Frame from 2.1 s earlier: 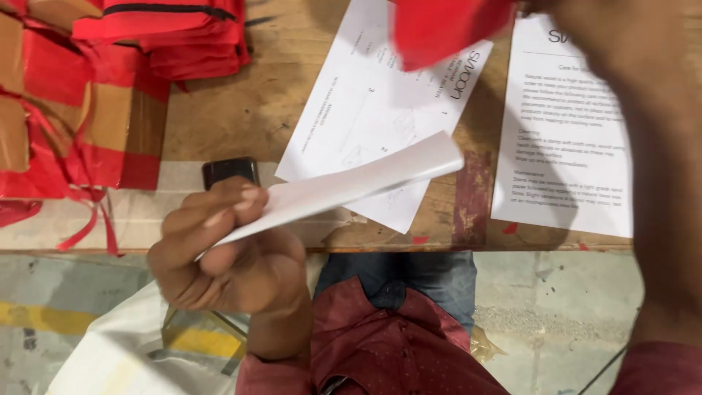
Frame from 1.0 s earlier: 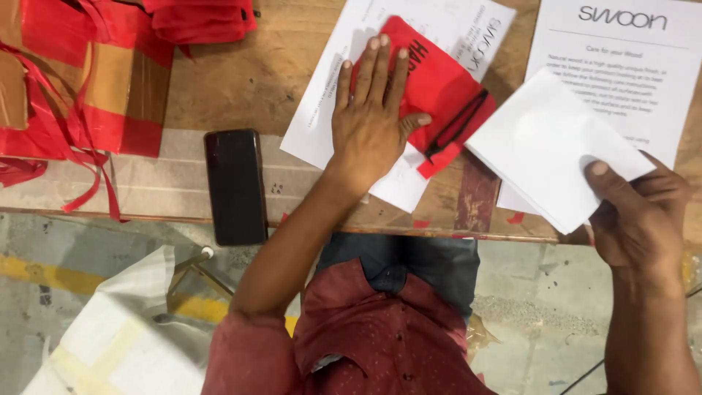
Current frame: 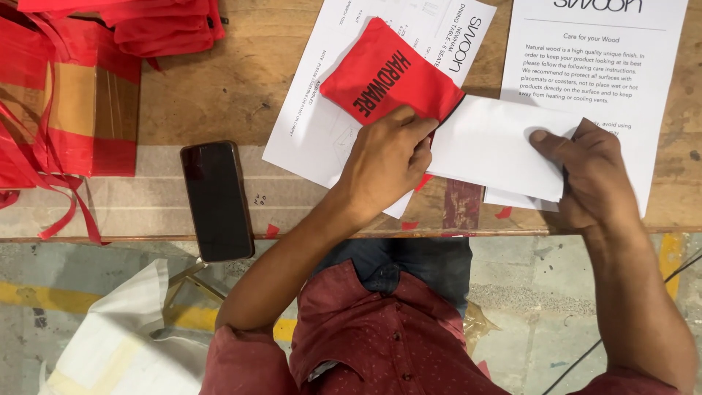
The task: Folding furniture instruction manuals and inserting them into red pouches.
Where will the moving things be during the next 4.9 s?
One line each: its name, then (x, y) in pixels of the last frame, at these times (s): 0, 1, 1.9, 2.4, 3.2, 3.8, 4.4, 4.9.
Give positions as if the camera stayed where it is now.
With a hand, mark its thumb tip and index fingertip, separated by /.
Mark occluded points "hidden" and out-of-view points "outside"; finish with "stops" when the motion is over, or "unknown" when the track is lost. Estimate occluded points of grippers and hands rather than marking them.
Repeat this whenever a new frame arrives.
red HARDWARE zip pouch: (393, 86) (393, 84) (396, 83) (390, 80) (395, 93) (406, 96) (405, 100) (407, 103)
folded white instruction manual: (501, 146) (481, 140) (489, 135) (494, 149) (479, 155) (489, 154) (501, 154) (504, 159)
left hand: (422, 145)/(434, 122) (421, 155)/(435, 142) (429, 149)/(434, 130) (447, 149)/(433, 124) (417, 162)/(404, 131) (430, 179)/(428, 157) (429, 176)/(426, 150) (453, 182)/(438, 149)
right hand: (536, 142)/(529, 147) (457, 187)/(472, 153) (438, 187)/(439, 165) (511, 142)/(521, 132) (504, 143)/(504, 133) (512, 136)/(513, 134) (491, 183)/(492, 155) (487, 176)/(486, 161)

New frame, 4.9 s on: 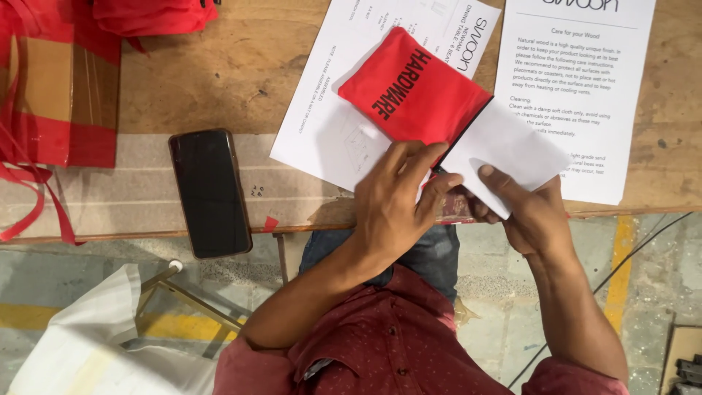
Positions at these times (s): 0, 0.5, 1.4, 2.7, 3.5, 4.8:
red HARDWARE zip pouch: (415, 94) (425, 93) (428, 102) (405, 87) (411, 100) (398, 103)
folded white instruction manual: (505, 154) (521, 159) (500, 152) (459, 141) (452, 155) (424, 163)
left hand: (457, 175)/(443, 141) (485, 138)/(480, 127) (474, 158)/(465, 126) (457, 124)/(468, 97) (415, 171)/(414, 177) (395, 190)/(405, 147)
right hand: (488, 170)/(486, 155) (518, 170)/(510, 158) (507, 159)/(497, 148) (456, 171)/(471, 151) (487, 151)/(479, 124) (460, 166)/(452, 136)

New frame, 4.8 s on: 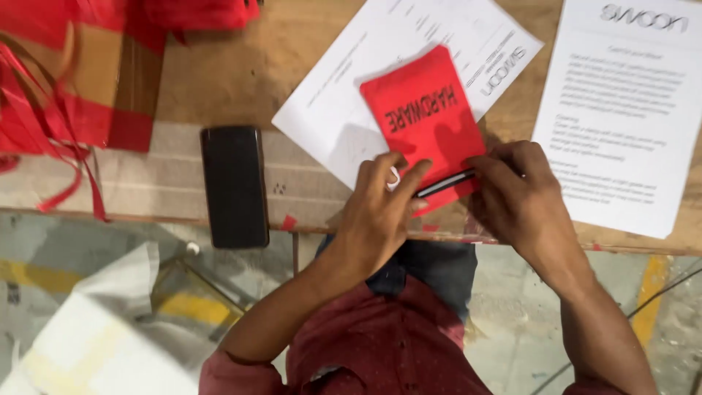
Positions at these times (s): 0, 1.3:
folded white instruction manual: (444, 184) (482, 168)
left hand: (413, 208)/(428, 168) (396, 210)/(396, 155)
right hand: (479, 191)/(473, 162) (433, 212)/(421, 192)

